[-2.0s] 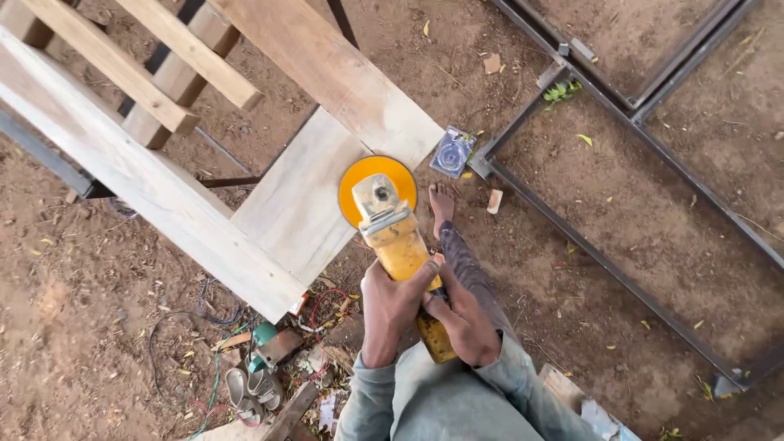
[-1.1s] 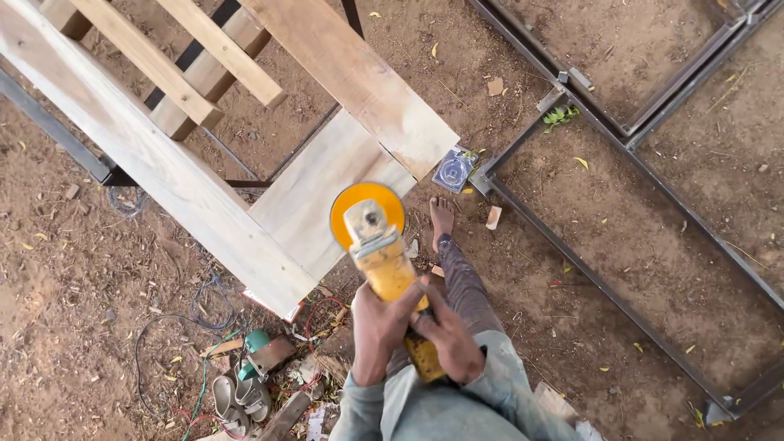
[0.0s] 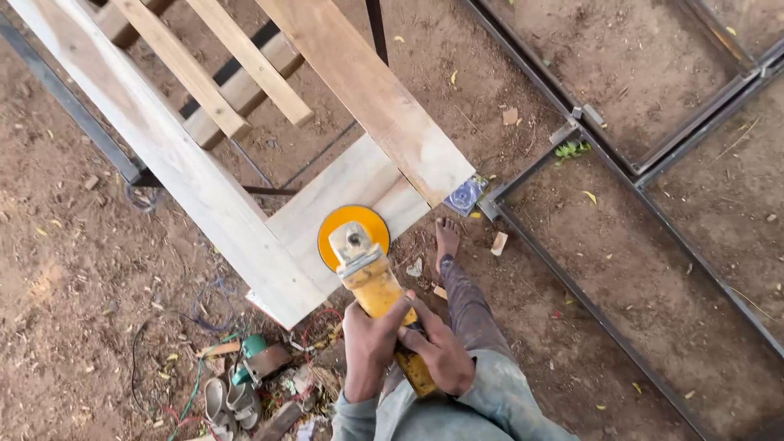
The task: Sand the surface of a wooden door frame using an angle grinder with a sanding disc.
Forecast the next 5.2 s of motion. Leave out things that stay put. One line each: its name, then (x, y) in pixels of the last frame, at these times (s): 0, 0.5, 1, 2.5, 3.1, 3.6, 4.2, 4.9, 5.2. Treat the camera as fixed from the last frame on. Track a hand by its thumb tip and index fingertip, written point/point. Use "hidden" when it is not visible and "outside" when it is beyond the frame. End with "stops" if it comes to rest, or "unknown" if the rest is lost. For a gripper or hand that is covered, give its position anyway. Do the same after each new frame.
yellow angle grinder with sanding disc: (372, 288) (395, 244) (368, 275) (386, 311) (349, 334) (358, 333) (336, 347) (450, 275) (394, 309)
left hand: (405, 297)/(405, 296) (421, 254)/(418, 255) (399, 285)/(397, 284) (417, 324)/(411, 316) (359, 351)/(361, 338) (364, 354)/(371, 341) (348, 364)/(352, 350) (457, 298)/(458, 287) (399, 335)/(402, 321)
right hand: (405, 328)/(410, 293) (419, 283)/(410, 256) (402, 314)/(398, 279) (425, 353)/(418, 322) (394, 358)/(383, 329) (398, 358)/(393, 329) (379, 370)/(370, 340) (488, 311)/(476, 283) (438, 338)/(427, 308)

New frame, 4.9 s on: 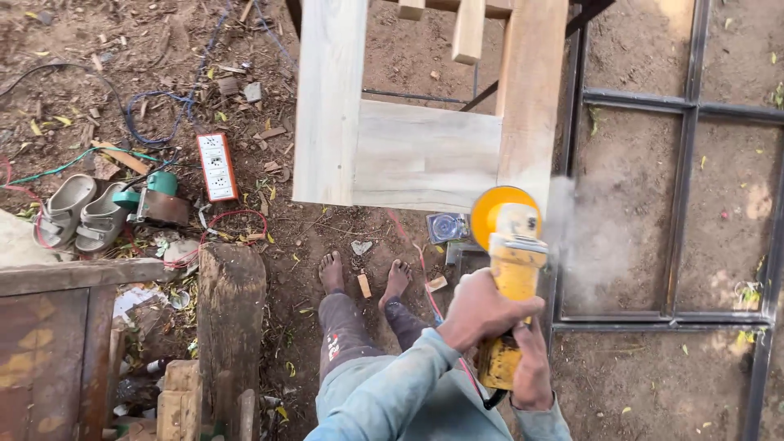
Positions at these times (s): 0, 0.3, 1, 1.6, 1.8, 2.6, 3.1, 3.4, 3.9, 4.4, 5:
yellow angle grinder with sanding disc: (514, 277) (450, 267) (446, 279) (457, 259) (383, 246) (508, 257) (377, 239) (404, 248) (515, 247) (379, 230) (531, 240)
left hand: (537, 299)/(520, 290) (473, 292)/(457, 282) (473, 298)/(458, 286) (477, 286)/(465, 274) (405, 262)/(399, 258) (530, 279)/(513, 272) (403, 257)/(393, 252) (431, 263)/(422, 257) (537, 273)/(512, 272) (406, 244)/(400, 242) (552, 260)/(516, 261)
right hand: (519, 324)/(511, 296) (463, 316)/(459, 286) (462, 333)/(456, 309) (476, 310)/(468, 287) (406, 292)/(399, 271) (519, 305)/(510, 280) (399, 282)/(393, 258) (423, 293)/(416, 269) (524, 295)/(519, 270) (404, 273)/(398, 247) (535, 282)/(524, 263)

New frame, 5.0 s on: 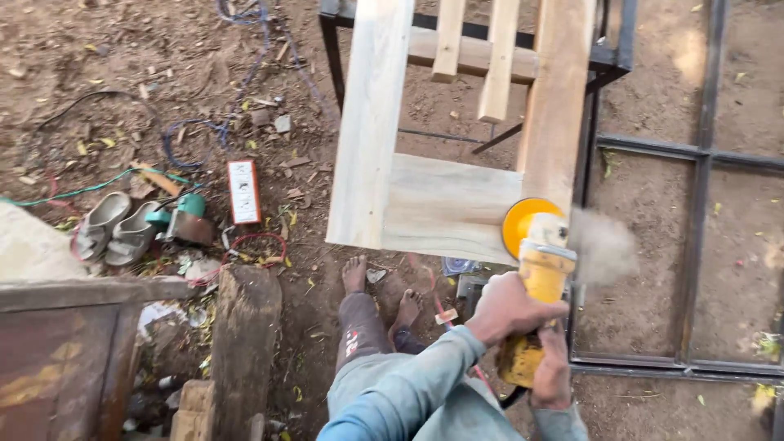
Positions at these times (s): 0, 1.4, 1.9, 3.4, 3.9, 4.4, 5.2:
yellow angle grinder with sanding disc: (541, 283) (427, 269) (497, 267) (485, 264) (429, 250) (463, 243) (509, 336)
left hand: (562, 307)/(526, 303) (460, 292)/(444, 281) (527, 289)/(509, 283) (510, 292)/(491, 285) (457, 277)/(439, 273) (489, 262)/(474, 262) (544, 368)/(524, 351)
right hand: (544, 324)/(533, 303) (434, 317)/(432, 288) (495, 313)/(490, 288) (484, 310)/(482, 282) (434, 299)/(432, 276) (470, 288)/(461, 265) (502, 384)/(497, 356)

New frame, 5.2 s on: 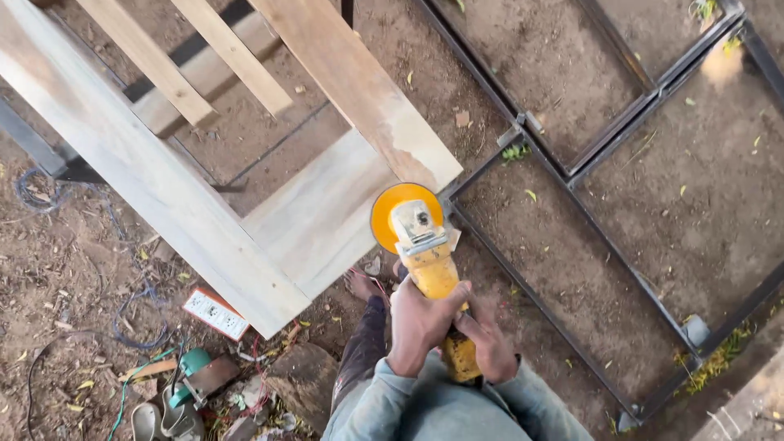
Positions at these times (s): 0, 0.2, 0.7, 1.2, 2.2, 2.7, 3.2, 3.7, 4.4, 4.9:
yellow angle grinder with sanding disc: (432, 272) (385, 313) (408, 273) (311, 359) (329, 366) (372, 327) (377, 308) (369, 325) (544, 227) (521, 216)
left hand: (465, 285)/(449, 278) (427, 324)/(411, 316) (442, 285)/(430, 279) (344, 355)/(332, 350) (355, 371)/(350, 356) (401, 337)/(395, 327) (401, 330)/(387, 313) (396, 333)/(387, 322) (580, 396)/(516, 306) (534, 416)/(512, 360)
right hand: (458, 313)/(448, 286) (421, 352)/(410, 319) (437, 310)/(421, 285) (352, 392)/(337, 359) (374, 383)/(354, 355) (421, 345)/(399, 319) (426, 324)/(407, 295) (415, 345)/(395, 318) (542, 265)/(533, 236) (536, 273)/(513, 255)

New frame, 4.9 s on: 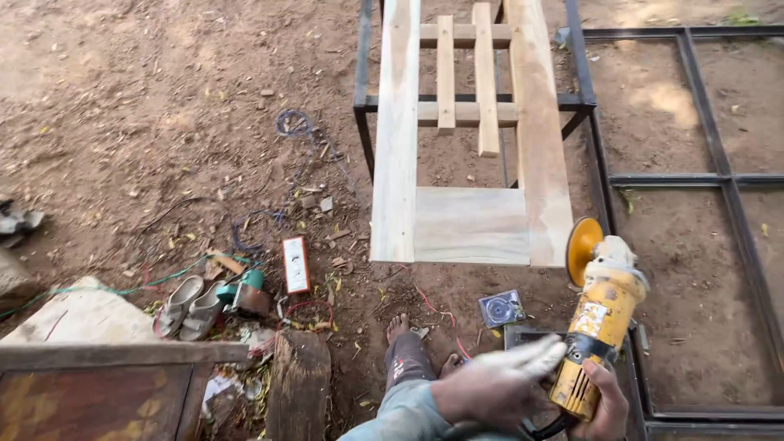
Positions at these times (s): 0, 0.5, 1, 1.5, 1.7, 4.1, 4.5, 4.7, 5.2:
yellow angle grinder with sanding disc: (605, 311) (609, 325) (606, 332) (600, 308) (597, 297) hidden (513, 275) (537, 276) (422, 282)
left hand: (544, 411)/(553, 348) (440, 217)/(410, 191) (510, 218)/(500, 187) (482, 229)/(466, 189) (442, 225)/(414, 189) unknown
right hand: (595, 362)/(580, 344) (599, 373)/(570, 356) (576, 376)/(570, 342) (591, 356)/(569, 321) (594, 352)/(567, 313) unknown

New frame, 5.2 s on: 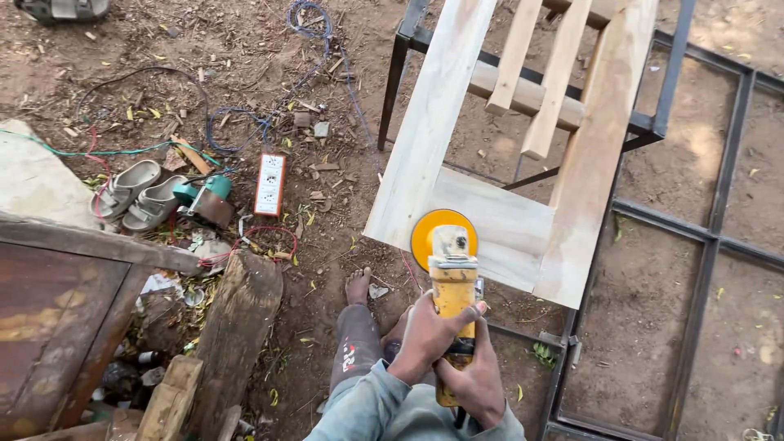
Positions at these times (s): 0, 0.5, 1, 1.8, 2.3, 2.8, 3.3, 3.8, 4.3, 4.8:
yellow angle grinder with sanding disc: (453, 295) (408, 289) (540, 339) (431, 287) (562, 338) (473, 278) (506, 295) (562, 308) (445, 240) (574, 302)
left hand: (479, 309)/(471, 301) (433, 306)/(429, 297) (566, 356)/(551, 342) (454, 305)/(450, 298) (595, 358)/(581, 348) (503, 295)/(489, 287) (536, 314)/(528, 308) (584, 324)/(566, 317) (471, 259)/(466, 259) (592, 320)/(567, 321)
right hand: (437, 357)/(458, 314) (426, 348)/(438, 294) (528, 398)/(535, 368) (447, 345)/(466, 298) (546, 397)/(550, 373) (475, 335)/(489, 304) (513, 351)/(525, 318) (553, 353)/(563, 331) (455, 289)/(471, 259) (561, 340)/(569, 323)

